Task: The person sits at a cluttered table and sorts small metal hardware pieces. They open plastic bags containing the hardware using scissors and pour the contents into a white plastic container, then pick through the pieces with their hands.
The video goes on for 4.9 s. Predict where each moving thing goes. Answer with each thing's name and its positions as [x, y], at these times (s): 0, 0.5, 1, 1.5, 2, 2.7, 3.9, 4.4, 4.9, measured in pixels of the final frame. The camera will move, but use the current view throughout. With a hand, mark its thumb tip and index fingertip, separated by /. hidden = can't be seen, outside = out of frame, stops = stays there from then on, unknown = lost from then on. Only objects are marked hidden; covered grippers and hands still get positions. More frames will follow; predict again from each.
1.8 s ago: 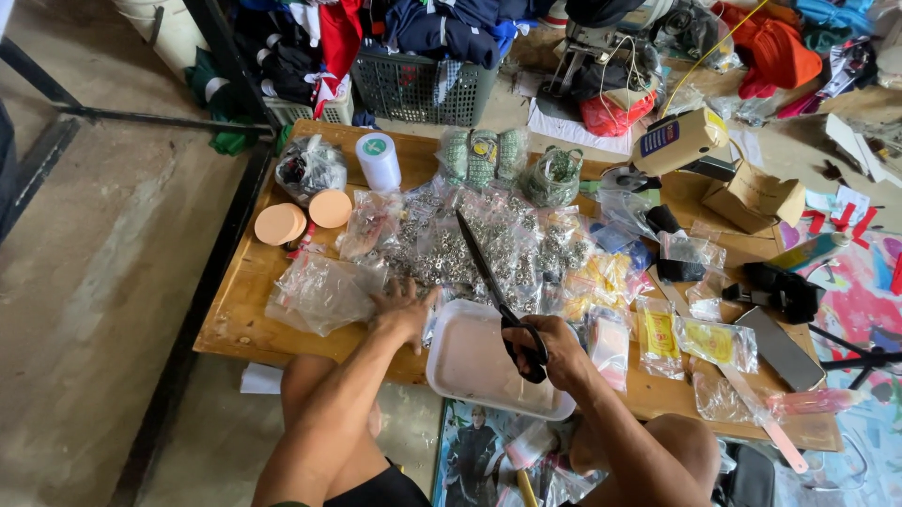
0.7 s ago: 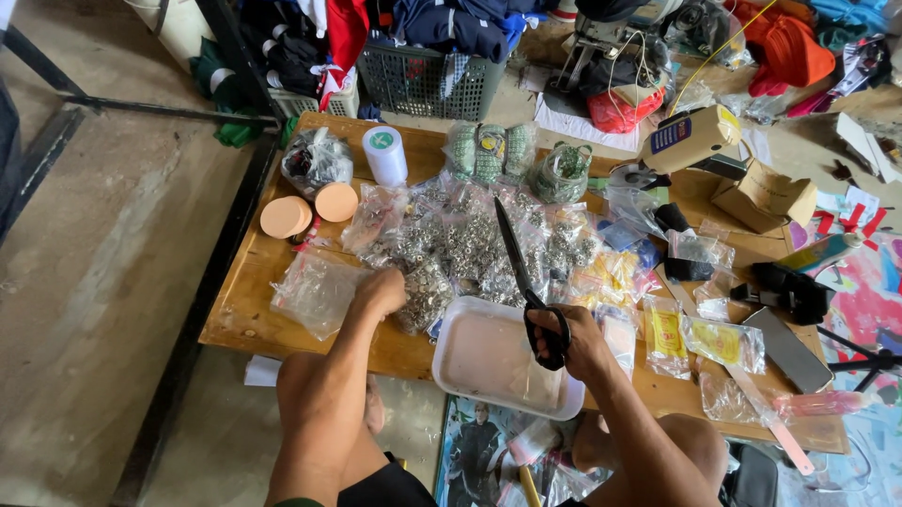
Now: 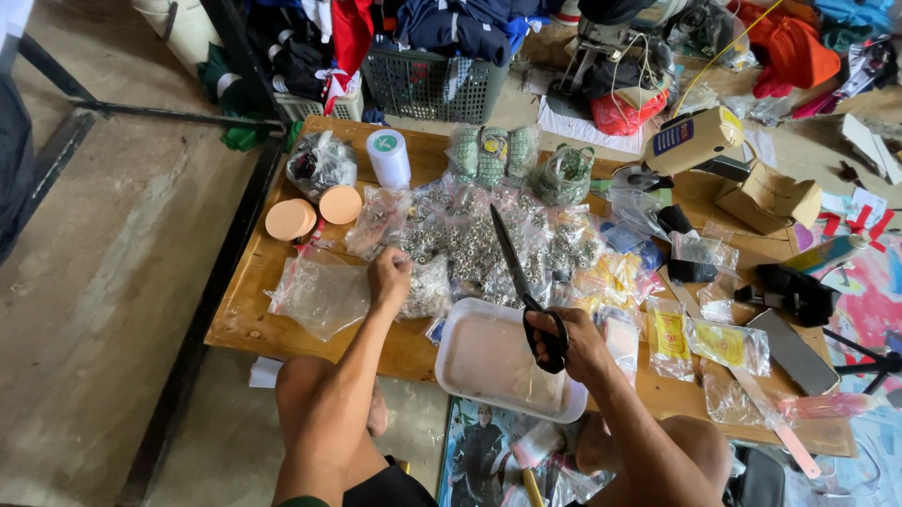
large black scissors: [526, 294] [528, 293] [540, 282] [534, 283] stops
clear bag of metal hardware: [424, 289] [428, 280] [438, 240] [525, 352] [518, 347] stops
left hand: [412, 264]/[411, 261] [415, 262]/[415, 268] [421, 239]/[421, 245] [515, 330]/[506, 340] [516, 340]/[505, 342] [515, 345]/[505, 347] [507, 346]/[507, 345] stops
right hand: [525, 313]/[536, 331] [523, 318]/[533, 324] [544, 331]/[559, 316] [543, 333]/[557, 318] [550, 334]/[539, 325] [504, 367]/[519, 348] stops

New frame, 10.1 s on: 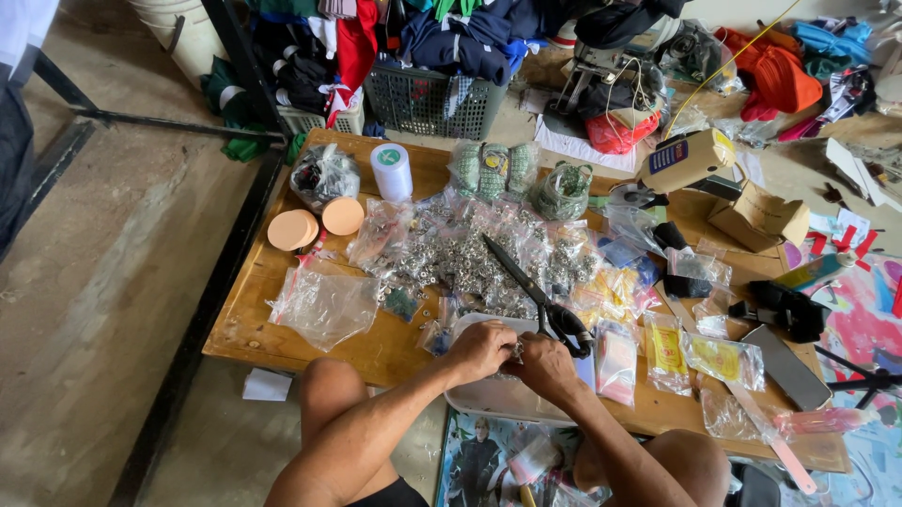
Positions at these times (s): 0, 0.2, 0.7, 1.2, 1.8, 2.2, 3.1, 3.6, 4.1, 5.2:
clear bag of metal hardware: [513, 356] [513, 356] [501, 359] [500, 359] [499, 357] [497, 358] [497, 356] [497, 359] [500, 347] [507, 321]
left hand: [506, 351]/[508, 353] [507, 351]/[509, 352] [504, 345]/[507, 342] [496, 340]/[496, 337] [501, 336]/[499, 338] [495, 327]/[499, 333] [492, 335]/[494, 338] [493, 336]/[492, 339] [497, 336]/[496, 337] [515, 322]/[507, 306]
right hand: [505, 372]/[523, 360] [504, 372]/[524, 360] [495, 369]/[516, 363] [512, 348]/[511, 346] [516, 351]/[515, 346] [515, 348]/[514, 345] [513, 350]/[513, 342] [513, 350]/[511, 341] [499, 354]/[502, 335] [553, 308]/[549, 303]

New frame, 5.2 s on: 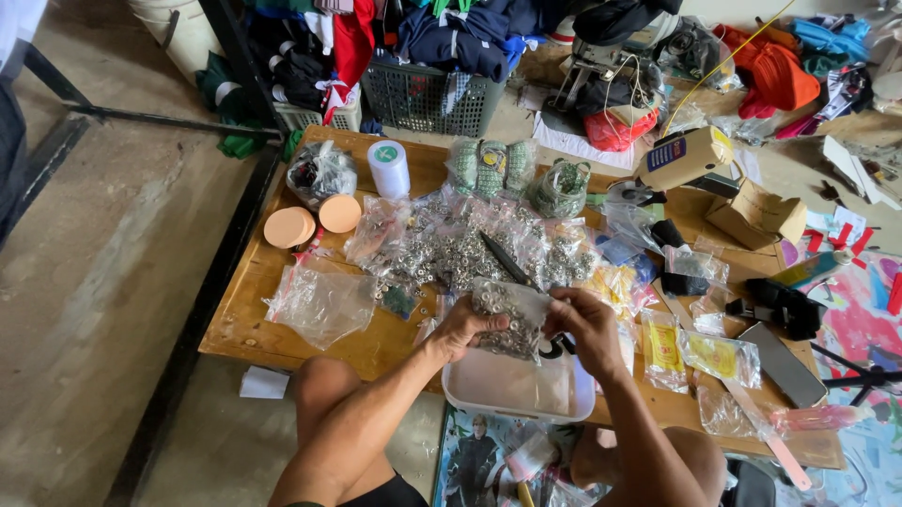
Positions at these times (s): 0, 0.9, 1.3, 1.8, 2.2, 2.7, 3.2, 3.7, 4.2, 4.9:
large black scissors: [524, 282] [536, 291] [536, 290] [557, 281] [573, 288] [569, 294] [551, 311] [543, 312] stops
clear bag of metal hardware: [507, 317] [498, 298] [497, 299] [495, 297] [489, 302] [472, 283] [462, 270] [468, 276] [484, 298] [488, 308]
left hand: [515, 318]/[507, 302] [495, 308]/[482, 293] [497, 308]/[485, 291] [495, 306]/[481, 289] [491, 306]/[476, 287] [476, 299]/[463, 283] [470, 285]/[458, 271] [478, 295]/[466, 276] [490, 311]/[480, 289] [491, 319]/[484, 292]
right hand: [554, 304]/[549, 299] [542, 340]/[556, 327] [545, 334]/[555, 326] [558, 325]/[569, 317] [557, 334]/[574, 326] [558, 351]/[578, 335] [556, 378]/[581, 343] [552, 373]/[577, 351] stops

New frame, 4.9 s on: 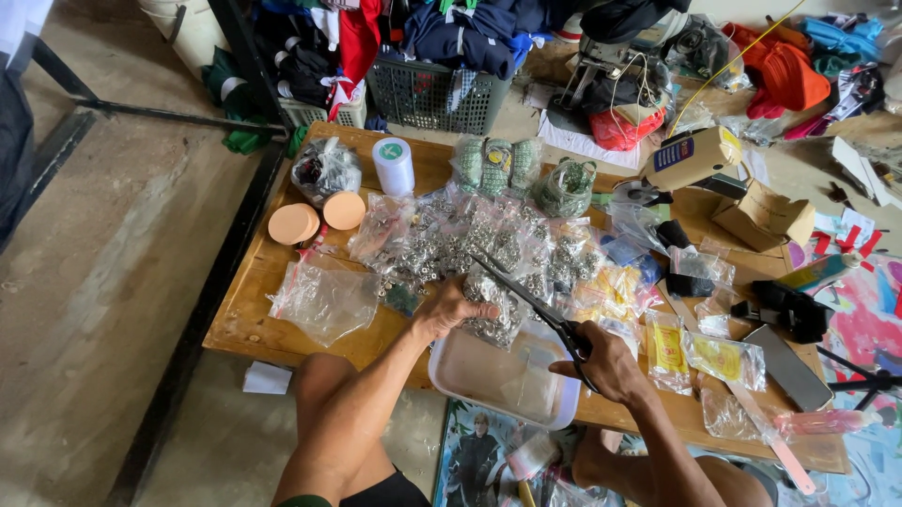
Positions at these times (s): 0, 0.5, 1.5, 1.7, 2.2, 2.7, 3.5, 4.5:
large black scissors: [544, 311] [561, 306] [625, 307] stops
clear bag of metal hardware: [492, 306] [496, 304] [494, 302] [497, 306] [497, 310] [499, 310] [500, 319] [499, 325]
left hand: [495, 316]/[488, 290] [498, 314]/[493, 288] [497, 313]/[493, 292] [498, 318]/[495, 296] [494, 322]/[492, 300] [497, 322]/[495, 301] [509, 343]/[509, 309] [506, 346]/[506, 314]
right hand: [553, 369]/[576, 348] [560, 351]/[576, 342] [606, 346]/[617, 352] [603, 330]/[602, 331] [534, 337]/[538, 332] [513, 403]/[498, 346] [533, 325]/[523, 310] [532, 328]/[518, 310]

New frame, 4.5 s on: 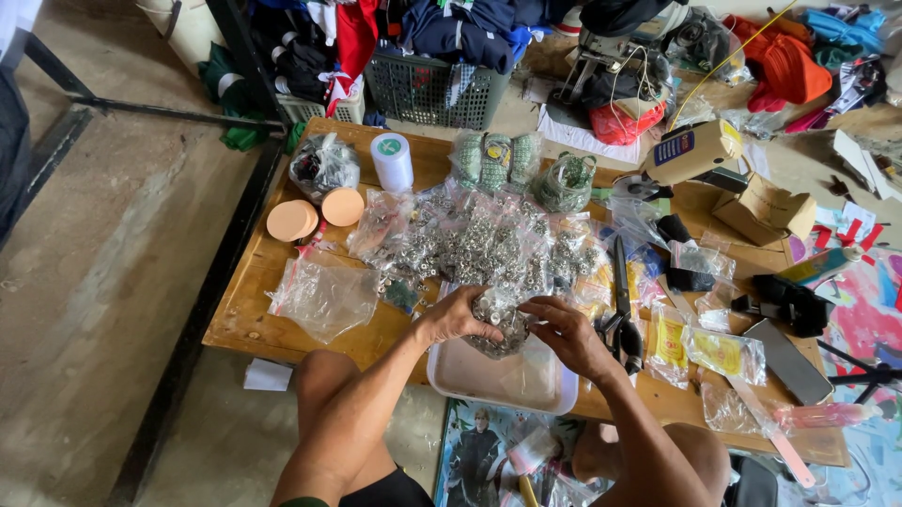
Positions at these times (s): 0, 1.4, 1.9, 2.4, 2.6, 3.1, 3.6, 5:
left hand: [506, 342]/[506, 309] [499, 342]/[497, 314] [502, 343]/[501, 315] [504, 345]/[502, 316] [504, 345]/[501, 315] [505, 347]/[501, 317] [498, 346]/[497, 317] [500, 354]/[496, 327]
right hand: [532, 323]/[518, 305] [525, 338]/[517, 331] [525, 337]/[513, 323] [526, 336]/[512, 319] [524, 336]/[511, 319] [524, 337]/[511, 320] [523, 338]/[511, 321] [509, 361]/[502, 333]

